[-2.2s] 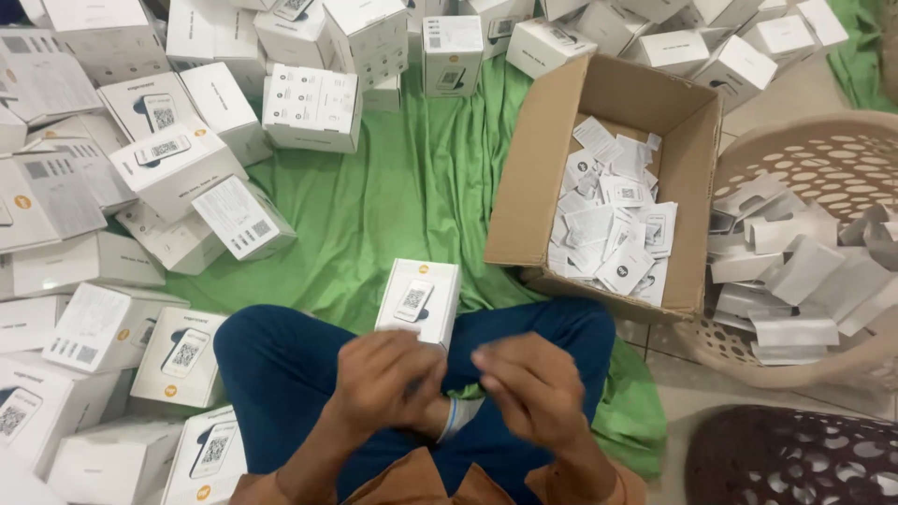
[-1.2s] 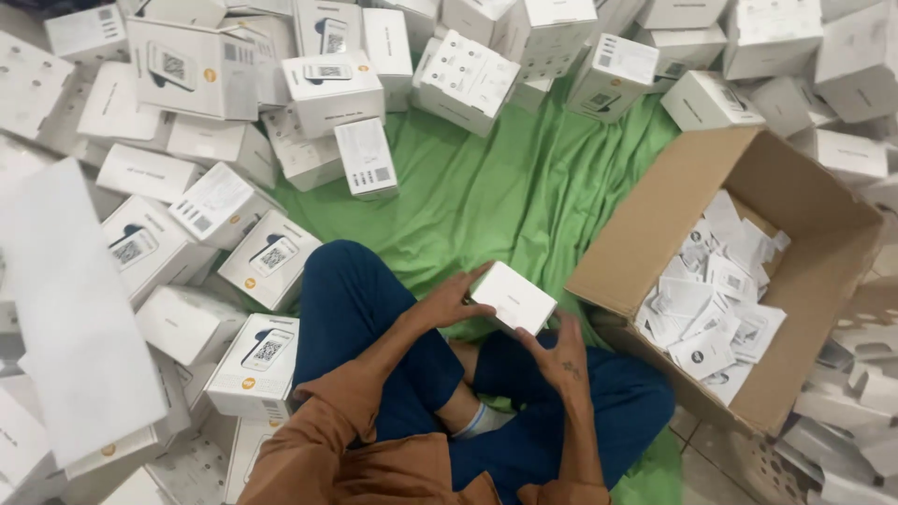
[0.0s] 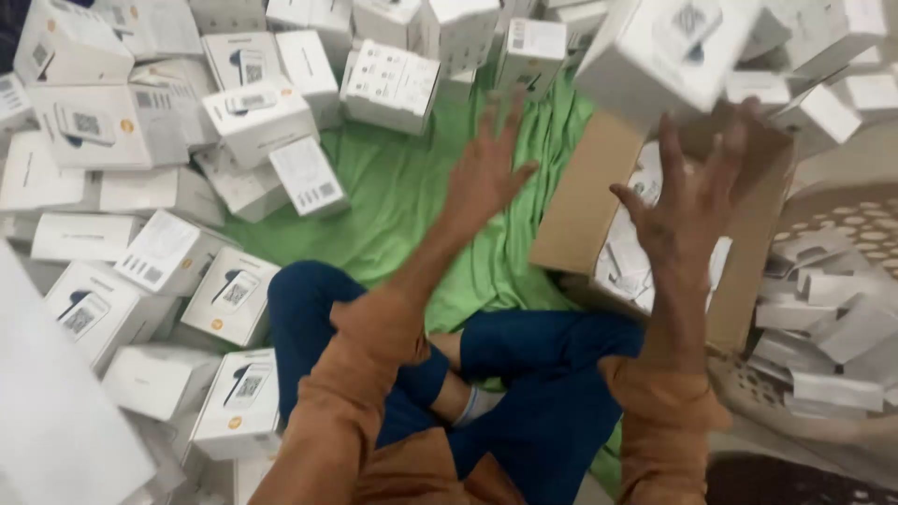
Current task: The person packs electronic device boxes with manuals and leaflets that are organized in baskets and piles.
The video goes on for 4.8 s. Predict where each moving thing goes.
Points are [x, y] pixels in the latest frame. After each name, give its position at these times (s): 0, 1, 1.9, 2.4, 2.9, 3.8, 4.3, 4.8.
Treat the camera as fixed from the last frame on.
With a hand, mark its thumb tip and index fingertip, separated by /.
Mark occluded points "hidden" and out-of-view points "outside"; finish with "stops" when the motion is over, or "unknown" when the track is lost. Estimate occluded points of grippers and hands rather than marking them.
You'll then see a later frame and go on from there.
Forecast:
white device box with QR picture: hidden [468, 266] [486, 272] [448, 234] [439, 245] [436, 243] [447, 238] [447, 238]
folded white cardboard cover insert: hidden hidden hidden [496, 274] [454, 278] [428, 269] [446, 240] [536, 315]
left hand: [529, 175]/[512, 125] [437, 269]/[440, 238] [434, 246]/[432, 221] [412, 253]/[422, 247] [424, 250]/[420, 242] [422, 265]/[419, 258] [425, 228]/[424, 230] [449, 268]/[450, 258]
right hand: [628, 211]/[664, 164] [506, 284]/[503, 273] [528, 291]/[517, 279] [438, 274]/[445, 237] [455, 278]/[467, 250] [426, 309]/[459, 257] [458, 302]/[487, 259] [525, 315]/[537, 303]

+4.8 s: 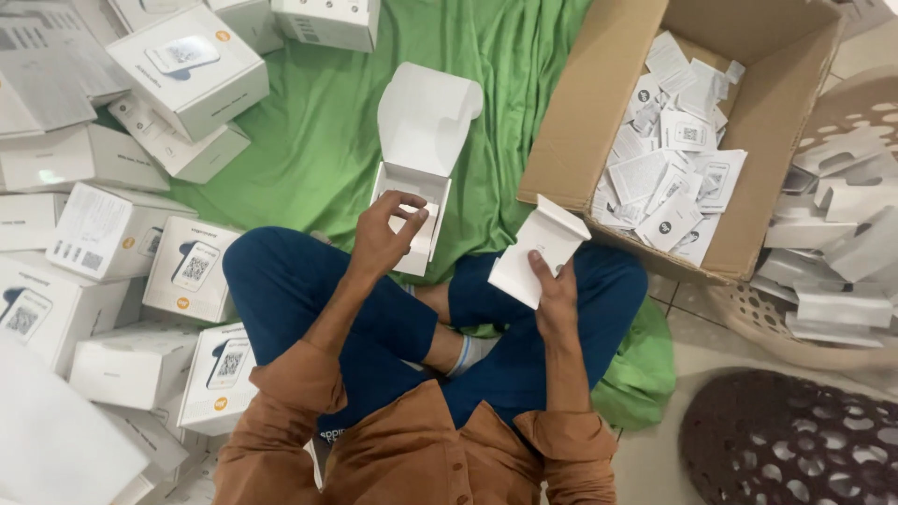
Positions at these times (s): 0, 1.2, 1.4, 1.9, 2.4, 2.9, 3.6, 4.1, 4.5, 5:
white device box with QR picture: [417, 182] [417, 182] [417, 182] [417, 182] [437, 169] [447, 169] [447, 169] [447, 169] [447, 169] [419, 168]
folded white cardboard cover insert: [539, 251] outside outside hidden hidden hidden hidden hidden hidden hidden
white cardboard tray insert: [413, 224] [413, 224] [413, 224] [413, 224] [418, 223] [688, 246] [751, 286] hidden hidden hidden
bunch of manuals and QR leaflets: hidden hidden hidden hidden hidden [436, 218] [436, 218] [436, 218] [436, 218] [408, 200]
right hand: [526, 257]/[539, 238] outside outside [556, 301]/[576, 274] [432, 218]/[432, 198] [689, 274]/[701, 259] [733, 321]/[741, 322] [717, 278]/[744, 256] [482, 219]/[486, 193] [404, 220]/[406, 181]

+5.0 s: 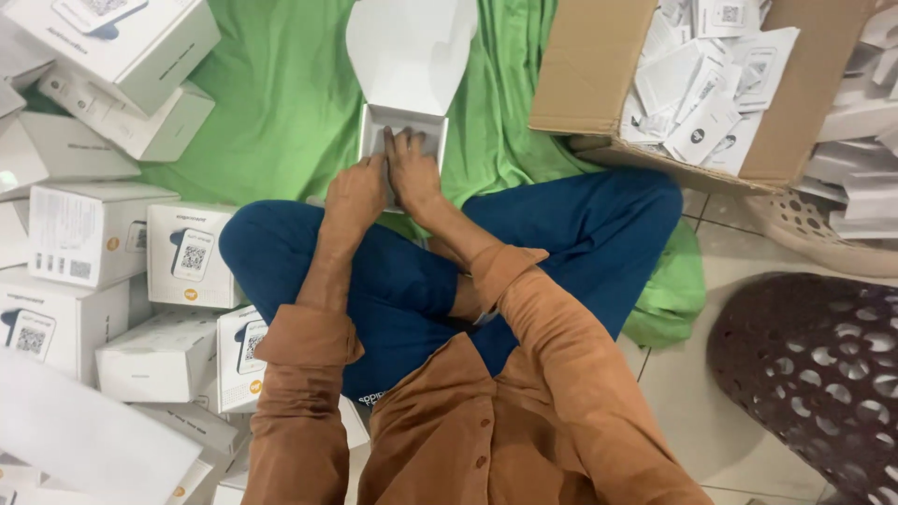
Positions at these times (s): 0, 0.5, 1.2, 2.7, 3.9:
white device box with QR picture: [404, 112] [419, 117] [455, 116] [458, 121] [461, 134]
bunch of manuals and QR leaflets: [400, 147] [406, 153] [608, 133] [710, 32] [710, 32]
left hand: [376, 175]/[383, 160] [384, 159]/[386, 133] [572, 115]/[561, 108] [405, 111]/[404, 82] [425, 159]/[414, 125]
right hand: [398, 170]/[394, 125] [420, 166]/[421, 145] [617, 146]/[674, 114] [495, 123]/[495, 75] [498, 152]/[506, 100]

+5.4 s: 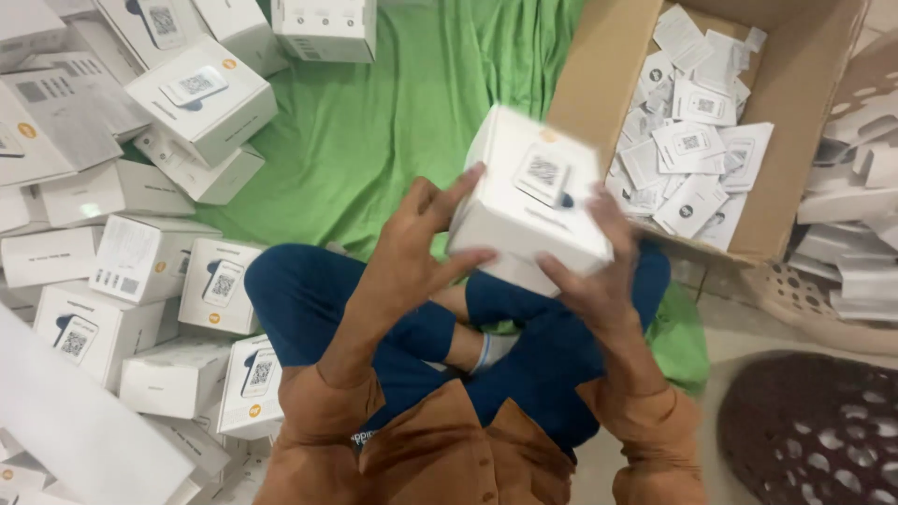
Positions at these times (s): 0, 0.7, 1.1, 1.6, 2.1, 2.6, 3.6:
white device box with QR picture: [324, 28] [324, 28] [311, 16] [485, 194] [473, 200] [441, 200] [406, 149]
left hand: [489, 267]/[475, 185] [364, 41]/outside [358, 28]/outside [411, 198]/[456, 195] [450, 220]/[437, 213] [406, 193]/[402, 182] [347, 212]/[357, 198]
right hand: [532, 271]/[546, 246] [453, 207]/[461, 163] [441, 273]/[449, 235] [532, 200]/[506, 185] [497, 200]/[494, 190] [495, 209]/[482, 203] [409, 222]/[424, 178]

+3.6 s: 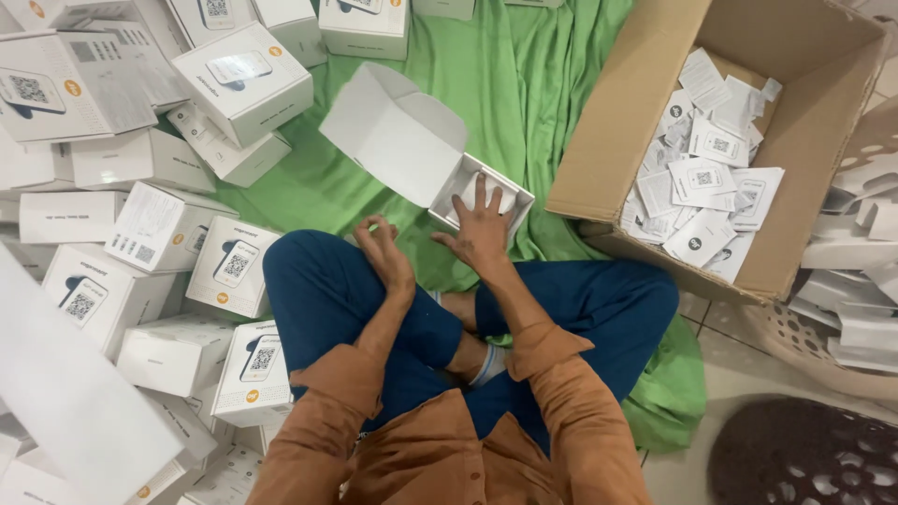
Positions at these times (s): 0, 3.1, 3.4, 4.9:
white device box with QR picture: [442, 168] [450, 205] stops
left hand: [379, 224]/[387, 211] [757, 363]/[794, 360] [532, 234]/[545, 220] [560, 190]/[561, 176]

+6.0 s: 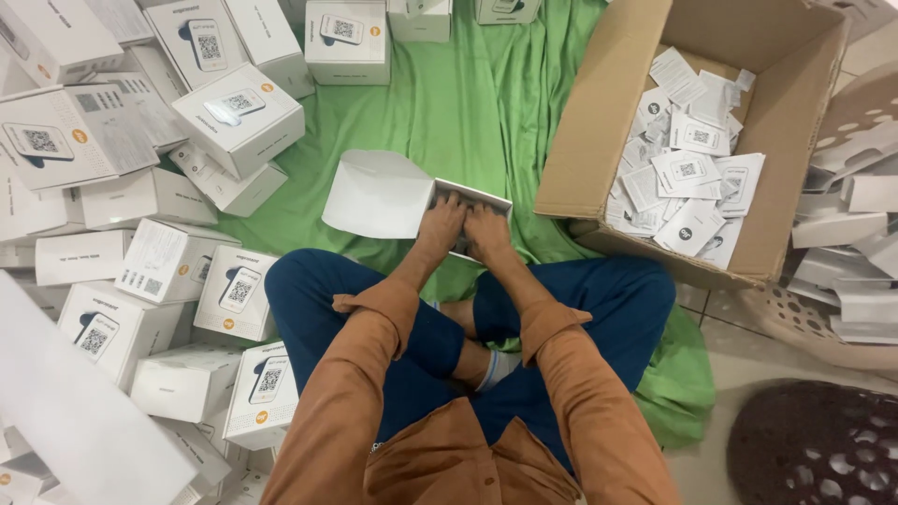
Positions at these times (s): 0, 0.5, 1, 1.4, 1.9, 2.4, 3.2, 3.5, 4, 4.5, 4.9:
white device box with QR picture: [428, 210] [429, 207] [443, 202] [452, 206] [452, 206] [452, 206] [441, 214] [433, 210] [469, 225] [476, 257] [473, 260]
bunch of manuals and QR leaflets: hidden [463, 224] [479, 227] [620, 249] [685, 257] [800, 201] [662, 199] stops
left hand: [454, 224]/[459, 209] [458, 231]/[456, 213] [467, 214]/[466, 193] [607, 231]/[608, 218] [672, 224]/[653, 218] [774, 209]/[768, 191] [420, 235]/[402, 252] [360, 190]/[378, 196] [433, 214]/[435, 184] [438, 200]/[439, 186] [427, 234]/[426, 221]
right hand: [475, 238]/[471, 214] [467, 239]/[467, 212] [487, 236]/[496, 223] [626, 270]/[616, 269] [678, 283]/[656, 278] [769, 235]/[770, 226] [518, 237]/[517, 229] [479, 266]/[488, 257] [515, 208]/[508, 218] [507, 237]/[496, 208] [505, 259]/[502, 219]

